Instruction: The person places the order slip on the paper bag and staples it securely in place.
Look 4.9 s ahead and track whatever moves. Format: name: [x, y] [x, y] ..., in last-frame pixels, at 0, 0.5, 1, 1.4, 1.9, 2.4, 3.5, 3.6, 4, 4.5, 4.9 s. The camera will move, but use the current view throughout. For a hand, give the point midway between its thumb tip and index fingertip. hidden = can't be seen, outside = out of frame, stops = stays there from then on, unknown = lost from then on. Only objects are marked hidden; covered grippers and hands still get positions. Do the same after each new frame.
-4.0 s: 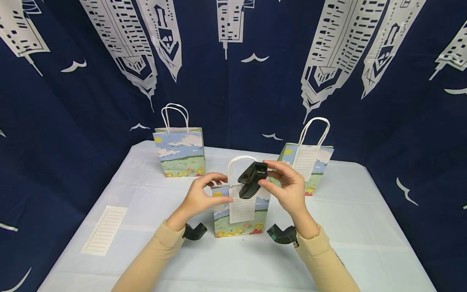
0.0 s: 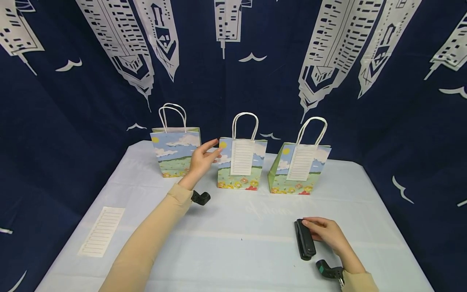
landscape-print paper bag: [177, 153] [177, 153] [177, 153] [177, 153] [177, 153] [178, 153] [179, 165] [181, 166] [193, 175] [202, 181] [217, 193]
left hand: [224, 144] [217, 148] [191, 148] [168, 145] [159, 144] [160, 144] [160, 156] [161, 158] [173, 165] [180, 171] [195, 182]
right hand: [308, 221] [310, 217] [309, 208] [304, 206] [298, 210] [296, 211] [294, 212] [293, 212] [288, 210] [281, 210] [275, 206]

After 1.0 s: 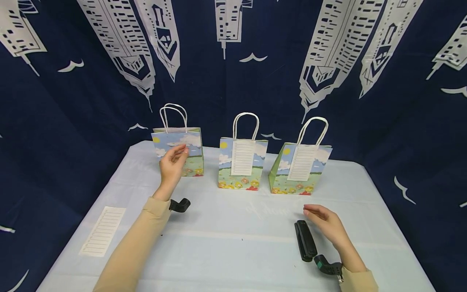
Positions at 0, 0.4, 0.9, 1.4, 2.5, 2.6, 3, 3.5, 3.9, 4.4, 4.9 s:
landscape-print paper bag: [179, 153] [179, 153] [179, 153] [178, 153] [180, 165] [182, 166] [194, 175] [202, 181] [217, 193] [237, 210] [243, 214]
left hand: [192, 148] [169, 145] [160, 144] [161, 144] [161, 156] [162, 158] [174, 165] [180, 171] [195, 182] [214, 196] [221, 203]
right hand: [309, 209] [305, 206] [298, 210] [297, 211] [295, 213] [294, 212] [289, 210] [282, 210] [276, 206] [272, 199] [267, 196]

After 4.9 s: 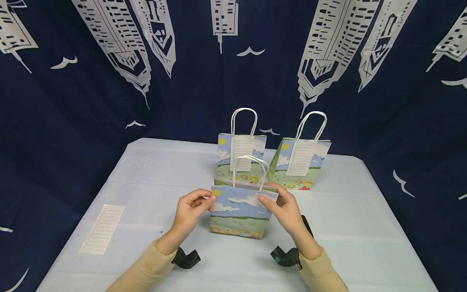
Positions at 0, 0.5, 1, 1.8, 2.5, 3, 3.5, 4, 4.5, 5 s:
white lined order slip: [102, 230] [102, 230] [102, 230] [102, 230] [102, 230] [102, 230] [102, 230] [113, 217] stops
left hand: [220, 200] [221, 202] [217, 203] [172, 195] [140, 200] [126, 207] [118, 215] [111, 218] stops

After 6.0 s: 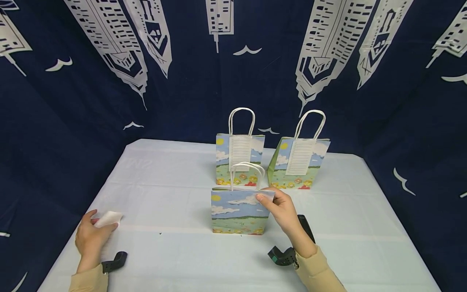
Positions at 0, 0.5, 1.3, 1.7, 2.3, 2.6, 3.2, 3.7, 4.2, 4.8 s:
white lined order slip: [107, 221] [121, 221] [154, 202] [165, 203] [183, 220] [197, 220] [213, 221] [226, 220] [232, 216] [236, 212]
left hand: [109, 218] [122, 205] [154, 192] [167, 192] [186, 198] [199, 201] [213, 202] [227, 201] [232, 198] [237, 200]

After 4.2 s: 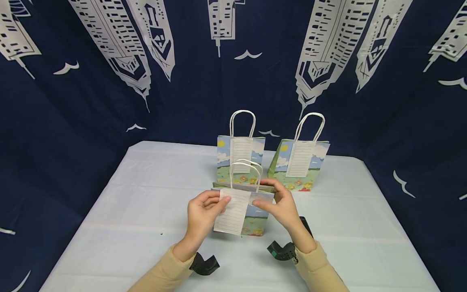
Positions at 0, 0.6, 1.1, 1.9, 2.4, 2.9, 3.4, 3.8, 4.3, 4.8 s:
white lined order slip: [232, 212] [236, 209] [238, 206] [241, 207] stops
left hand: [233, 198] [237, 200] [223, 197] [240, 193] stops
right hand: [261, 192] [258, 191] [258, 191] [259, 190] [260, 191] [264, 190] [291, 189] [299, 198] [305, 209] [302, 218]

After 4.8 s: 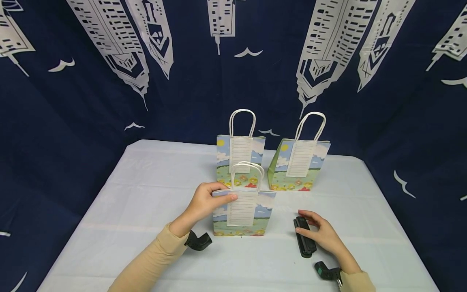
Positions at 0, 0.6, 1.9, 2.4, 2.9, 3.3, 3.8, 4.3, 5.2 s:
black stapler: [304, 237] [306, 237] [297, 227] [292, 215] [280, 202] [271, 198] [256, 186] [246, 187] [244, 184]
right hand: [302, 218] [302, 222] [294, 207] [292, 191] [284, 176] [271, 176] [261, 170] [250, 173] [247, 173]

